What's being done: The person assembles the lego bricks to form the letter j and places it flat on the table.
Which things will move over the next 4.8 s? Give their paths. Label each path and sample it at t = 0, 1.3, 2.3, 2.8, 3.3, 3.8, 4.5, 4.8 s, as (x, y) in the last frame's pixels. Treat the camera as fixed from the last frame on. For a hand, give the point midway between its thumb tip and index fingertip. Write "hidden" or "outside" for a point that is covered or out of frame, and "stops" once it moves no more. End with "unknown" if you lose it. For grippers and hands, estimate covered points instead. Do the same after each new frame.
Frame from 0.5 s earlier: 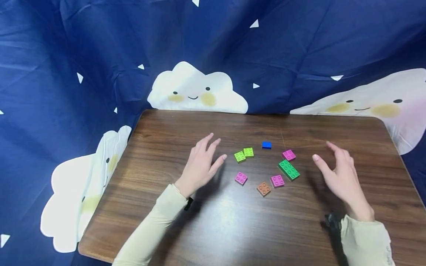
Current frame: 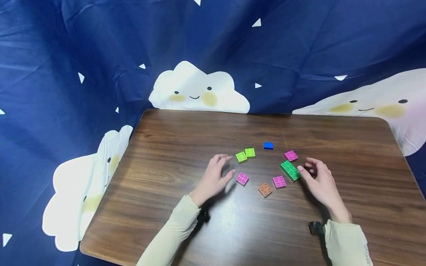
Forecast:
long green lego brick: (291, 170) (290, 170) (275, 168) (270, 169) (267, 169) (265, 170) (263, 174) (263, 174)
pink square lego brick: (242, 179) (242, 179) (243, 179) (243, 179) (244, 178) (245, 173) (249, 171) (251, 170)
pink square lego brick: (280, 182) (280, 182) (276, 182) (274, 183) (272, 184) (271, 185) stops
left hand: (238, 164) (247, 177) (249, 178) (249, 180) (250, 180) (251, 175) (257, 172) (258, 172)
right hand: (309, 163) (296, 170) (282, 167) (276, 168) (273, 169) (270, 170) (268, 173) (267, 173)

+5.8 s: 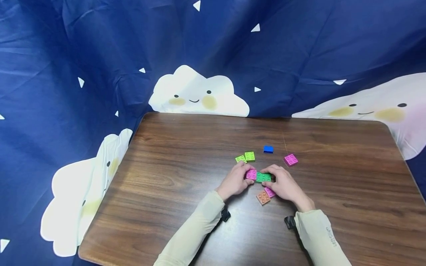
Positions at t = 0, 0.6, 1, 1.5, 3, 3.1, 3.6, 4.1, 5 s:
pink square lego brick: (270, 191) (270, 191) (270, 191) (270, 191) (272, 192) (272, 192) (273, 191) (274, 190) (274, 178)
right hand: (266, 177) (267, 177) (271, 176) (277, 184) (277, 192) (277, 192) (278, 193) (278, 191) (279, 180)

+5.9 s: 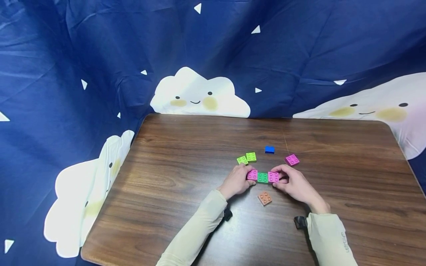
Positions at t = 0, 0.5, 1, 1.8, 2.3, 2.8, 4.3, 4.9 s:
right hand: (277, 178) (276, 178) (276, 178) (280, 177) (281, 188) (273, 198) (275, 203) (276, 204)

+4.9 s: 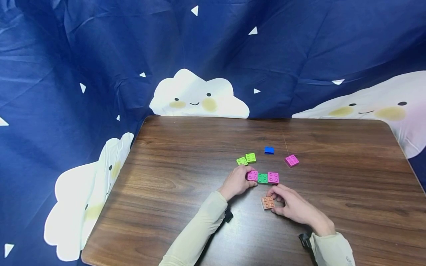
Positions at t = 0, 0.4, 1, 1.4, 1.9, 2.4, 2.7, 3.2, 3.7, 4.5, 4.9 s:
orange-brown square lego brick: (268, 202) (271, 199) (277, 186) (279, 178) (277, 176) stops
right hand: (276, 205) (278, 201) (283, 187) (283, 179) (281, 176) (279, 177) (277, 176) stops

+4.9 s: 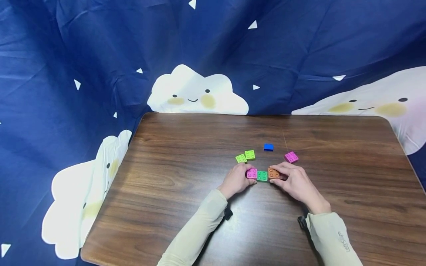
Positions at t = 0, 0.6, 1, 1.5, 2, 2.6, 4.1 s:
right hand: (275, 174) (274, 174) (273, 174) (295, 158) (297, 157) (297, 158) (301, 159)

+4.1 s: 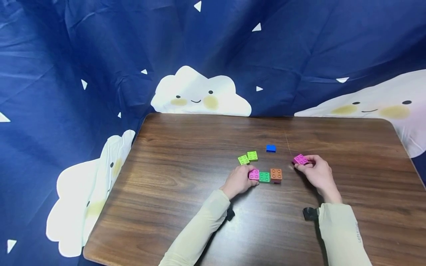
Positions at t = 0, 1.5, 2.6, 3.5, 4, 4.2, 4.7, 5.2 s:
pink square lego brick: (300, 160) (286, 167) (279, 173) stops
right hand: (304, 161) (290, 168) (283, 172) (281, 172) stops

